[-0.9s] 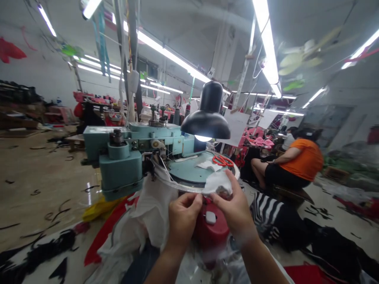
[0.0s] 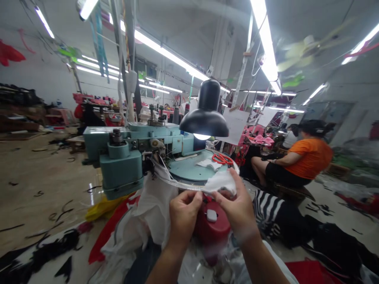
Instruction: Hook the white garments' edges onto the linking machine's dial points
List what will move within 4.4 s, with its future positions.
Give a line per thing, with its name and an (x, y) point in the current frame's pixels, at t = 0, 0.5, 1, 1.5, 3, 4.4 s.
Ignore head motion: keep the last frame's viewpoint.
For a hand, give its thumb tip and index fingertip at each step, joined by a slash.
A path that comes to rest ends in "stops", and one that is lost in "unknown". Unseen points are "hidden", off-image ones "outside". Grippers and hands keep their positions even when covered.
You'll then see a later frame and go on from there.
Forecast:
white knit trim strip: (219, 182) (221, 185) (227, 185) (219, 185) (215, 182) (221, 180)
left hand: (201, 191)/(203, 197) (208, 190)/(207, 188) (211, 188)/(208, 188) (216, 185)/(217, 186) (212, 180)/(205, 182) (214, 188)/(209, 187)
right hand: (213, 190)/(229, 169) (223, 188)/(229, 170) (225, 191)/(244, 169) (217, 191)/(226, 169) (229, 184)/(231, 187) (226, 187)/(233, 181)

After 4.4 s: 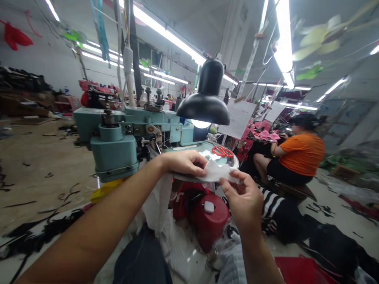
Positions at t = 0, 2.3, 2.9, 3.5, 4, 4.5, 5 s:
white knit trim strip: (217, 172) (217, 170) (219, 174) (219, 174) (219, 172) (213, 164) (224, 174)
right hand: (222, 178)/(230, 174) (221, 178)/(227, 167) (222, 185)/(232, 172) (224, 185)/(234, 172) (223, 184)/(232, 171) (212, 179)/(219, 164) (231, 186)/(237, 170)

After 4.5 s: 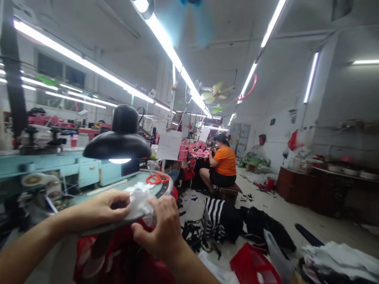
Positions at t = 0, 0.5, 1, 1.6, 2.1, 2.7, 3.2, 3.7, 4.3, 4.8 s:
white knit trim strip: (139, 202) (152, 209) (153, 205) (156, 206) (152, 205) (154, 208) (156, 204) stops
right hand: (138, 221)/(145, 200) (159, 219)/(167, 198) (159, 213)/(166, 196) (163, 214)/(169, 197) (158, 211)/(163, 196) (162, 215)/(168, 199) (163, 209)/(167, 195) (168, 206)/(172, 196) (166, 204)/(170, 195) (166, 203)/(169, 194)

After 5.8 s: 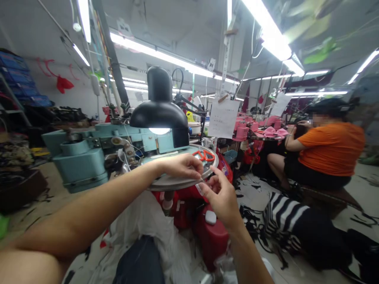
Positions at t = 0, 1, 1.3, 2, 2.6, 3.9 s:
right hand: (200, 182)/(205, 168) (195, 184)/(195, 188) (198, 183)/(198, 187) (202, 180)/(201, 184) (203, 179)/(202, 183) (206, 178)/(205, 183)

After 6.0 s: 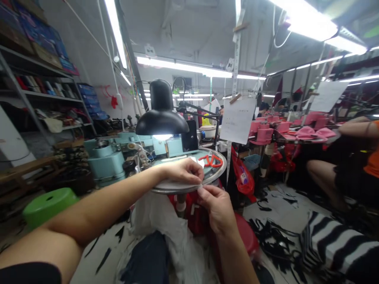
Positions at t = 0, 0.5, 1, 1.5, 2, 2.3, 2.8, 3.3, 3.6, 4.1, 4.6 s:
white knit trim strip: (181, 185) (181, 185) (181, 186) (180, 186) (178, 186) (178, 186) (177, 186) (175, 178) (176, 175) (174, 180) (176, 183)
left hand: (202, 184)/(199, 184) (202, 185)/(199, 184) (202, 184)/(199, 184) (203, 185)/(199, 184) (202, 185)/(199, 184) (202, 186)/(199, 184) (200, 182)/(196, 181) (198, 156)/(193, 156) (195, 152)/(190, 149) (196, 181)/(188, 175) (197, 184)/(194, 182)
right hand: (199, 187)/(197, 189) (201, 188)/(200, 190) (203, 186)/(202, 189) (202, 187)/(202, 188) (203, 187)/(204, 190) (203, 186)/(205, 190) (211, 198)/(210, 197) (230, 278)/(227, 275) outside outside outside

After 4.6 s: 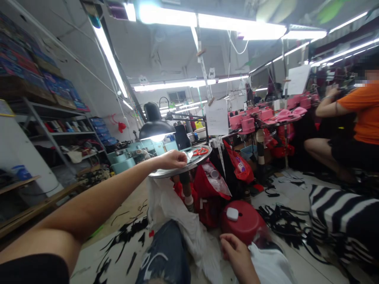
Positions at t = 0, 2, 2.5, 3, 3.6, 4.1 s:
white knit trim strip: (172, 170) (162, 171) (162, 171) hidden hidden hidden
white ribbed garment with small logo: (271, 266) (212, 252) (182, 234) (182, 196) (183, 194) (195, 191)
left hand: (186, 167)/(184, 167) (163, 212)/(168, 213) (144, 184)/(153, 189) (142, 177)/(146, 180) (144, 173)/(147, 175) (156, 181)/(149, 173)
right hand: (222, 239)/(221, 240) (208, 231)/(206, 217) (162, 189)/(168, 187) (161, 158)/(162, 161) (166, 154)/(166, 158) (181, 149)/(182, 151)

